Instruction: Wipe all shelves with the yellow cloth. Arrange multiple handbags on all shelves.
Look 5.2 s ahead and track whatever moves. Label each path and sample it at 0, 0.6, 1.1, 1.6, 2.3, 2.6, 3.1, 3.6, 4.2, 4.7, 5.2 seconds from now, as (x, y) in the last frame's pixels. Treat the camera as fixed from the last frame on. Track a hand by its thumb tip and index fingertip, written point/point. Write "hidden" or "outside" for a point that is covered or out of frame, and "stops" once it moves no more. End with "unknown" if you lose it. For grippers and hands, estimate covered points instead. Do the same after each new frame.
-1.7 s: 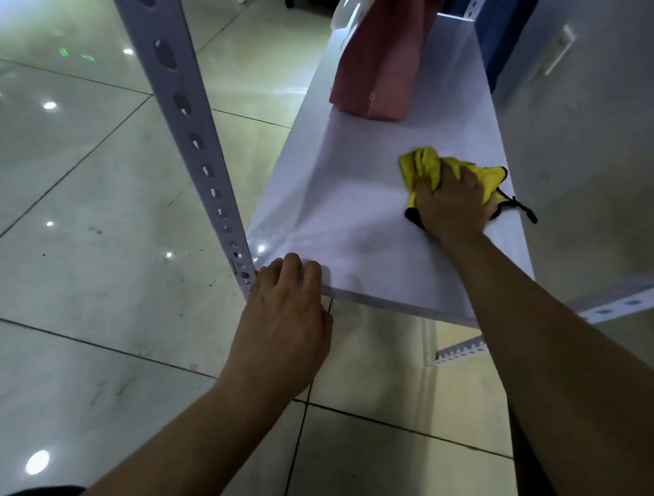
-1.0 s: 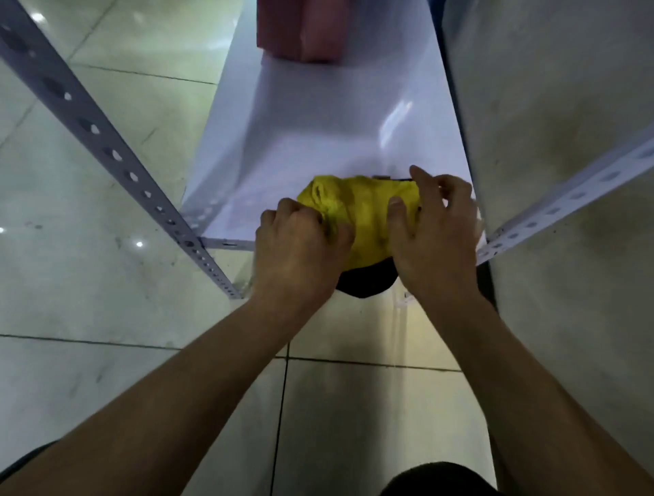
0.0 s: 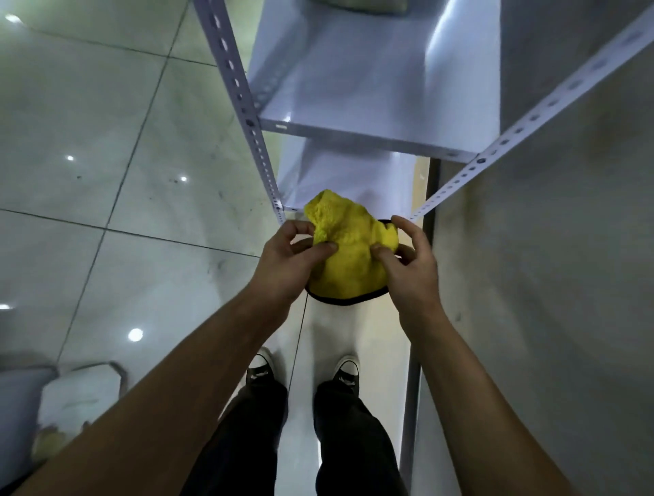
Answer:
yellow cloth with black trim: (347, 248) outside hidden hidden outside outside hidden hidden hidden hidden hidden

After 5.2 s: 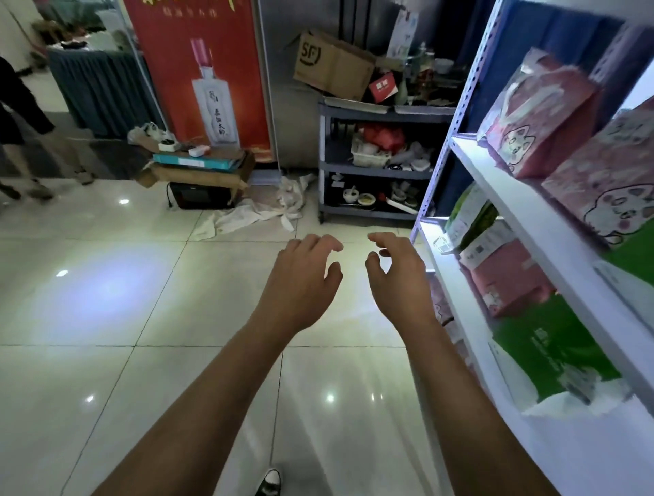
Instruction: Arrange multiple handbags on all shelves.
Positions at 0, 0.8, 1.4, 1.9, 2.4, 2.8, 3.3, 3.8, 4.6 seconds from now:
left hand: (333, 263)/(338, 246) (387, 149)/(396, 144) (463, 86)/(474, 82) outside outside (533, 63)/(552, 61) (536, 117)/(551, 116) (561, 138)/(580, 139) (459, 131)/(470, 131)
right hand: (373, 255)/(369, 236) (422, 157)/(424, 148) (496, 88)/(501, 79) outside outside (592, 70)/(604, 67) (598, 143)/(617, 139) (623, 170)/(629, 162) (499, 155)/(504, 151)

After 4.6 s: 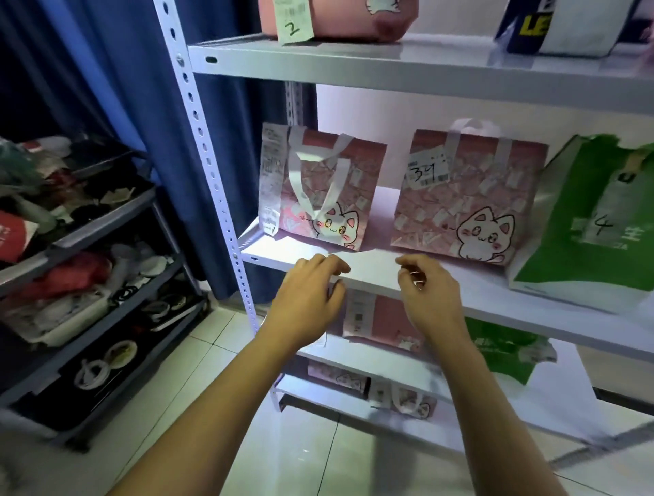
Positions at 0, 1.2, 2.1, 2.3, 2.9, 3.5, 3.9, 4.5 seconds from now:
pink patterned cat bag, receipt 1: (323, 189) (322, 197) (313, 214) (328, 214) (375, 201) (392, 204) (361, 212) (248, 294)
dark blue paper bag: (567, 25) (567, 25) (567, 25) (567, 25) (567, 25) outside outside outside
left hand: (341, 278)/(348, 267) (258, 197)/(261, 186) (228, 191)/(236, 195) (241, 188)/(249, 190) (292, 170)/(301, 171) (309, 177)/(318, 176) (267, 186)/(273, 187) (146, 261)/(152, 267)
right hand: (403, 270)/(398, 259) (365, 214)/(368, 204) (396, 224)/(394, 217) (417, 222)/(415, 215) outside outside outside outside

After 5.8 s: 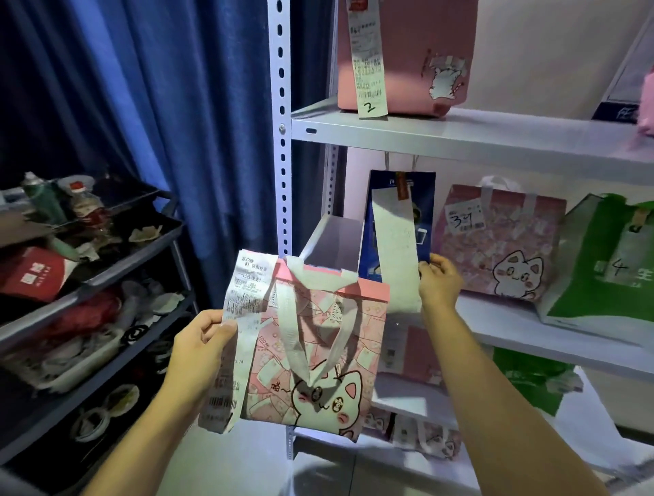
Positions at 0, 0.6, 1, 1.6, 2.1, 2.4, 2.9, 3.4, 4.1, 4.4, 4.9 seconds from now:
pink patterned cat bag, receipt 1: (305, 348) (303, 324) (306, 322) (328, 278) (353, 206) (355, 171) (355, 165) (394, 102) (390, 20) (393, 45) (417, 41)
dark blue paper bag: (398, 235) (378, 220) (376, 221) (371, 229) stops
plain pink bag, receipt 2: (406, 51) (406, 51) (406, 51) (406, 51) (406, 51) (406, 51) (410, 16) (511, 35) (598, 52) (607, 46) (604, 44)
left hand: (232, 325)/(241, 322) (238, 311)/(244, 307) (243, 308)/(251, 304) (246, 267)/(253, 262) (257, 179)/(263, 173) (268, 142)/(276, 136) (272, 122)/(281, 116) (311, 42)/(317, 38) outside (337, 2)/outside (391, 69)/(386, 1)
right hand: (421, 267)/(423, 259) (392, 253)/(393, 244) (387, 253)/(388, 248) (426, 221)/(409, 219) (475, 100)/(462, 100) (493, 62)/(491, 60) (460, 79)/(461, 78) (533, 87)/(539, 84) outside outside (649, 79)/outside

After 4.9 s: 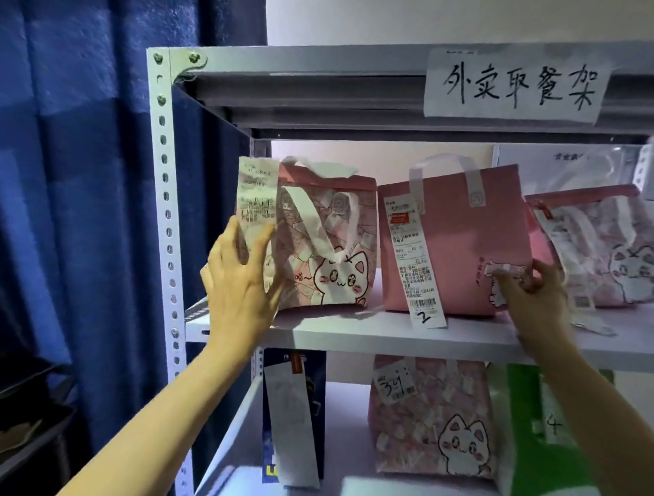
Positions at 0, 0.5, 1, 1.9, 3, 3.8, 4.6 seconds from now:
plain pink bag, receipt 2: (455, 243) (454, 244) (455, 242) (455, 243) (440, 240) stops
pink patterned cat bag, receipt 3: (593, 248) (593, 248) (593, 248) (593, 248) (609, 252) (589, 247) (617, 254)
left hand: (283, 275)/(268, 228) (296, 282)/(271, 230) (293, 273)/(273, 228) (334, 292)/(330, 276) (493, 310)/(493, 306) (582, 308)/(564, 279) (600, 308)/(577, 281)
right hand: (496, 271)/(521, 263) (496, 278)/(515, 268) (504, 279)/(517, 268) (507, 280)/(520, 270) (629, 292)/(620, 279) outside outside

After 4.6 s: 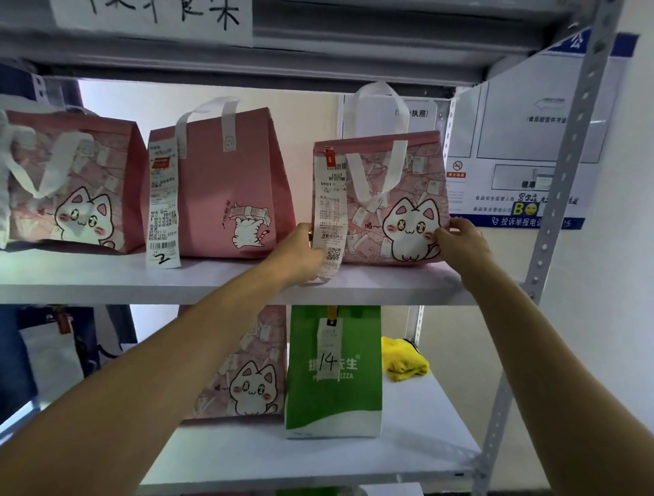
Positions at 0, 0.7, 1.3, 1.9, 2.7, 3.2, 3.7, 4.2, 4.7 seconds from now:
pink patterned cat bag, receipt 3: (380, 200) (376, 224) stops
pink patterned cat bag, label 329: (243, 370) (243, 370) (243, 370) (243, 370) (221, 350) (253, 344) (288, 342) (271, 340) (271, 340)
green and white bag, label 14: (334, 370) (334, 370) (334, 370) (334, 370) (361, 360) (410, 387) (450, 409) (422, 423) (303, 423)
left hand: (322, 249)/(318, 225) (319, 341)/(322, 303) (255, 453)/(264, 429) (194, 428)/(204, 408) (190, 379)/(188, 378) (224, 373)/(231, 368) (266, 364)/(270, 365) (282, 375)/(277, 365) (206, 467)/(218, 481)
right hand: (434, 230)/(444, 222) (417, 321)/(417, 293) (314, 437)/(312, 411) (286, 417)/(286, 399) (376, 374)/(377, 369) (432, 413)/(424, 408) (479, 440)/(468, 435) (453, 451)/(438, 446) (332, 442)/(322, 444)

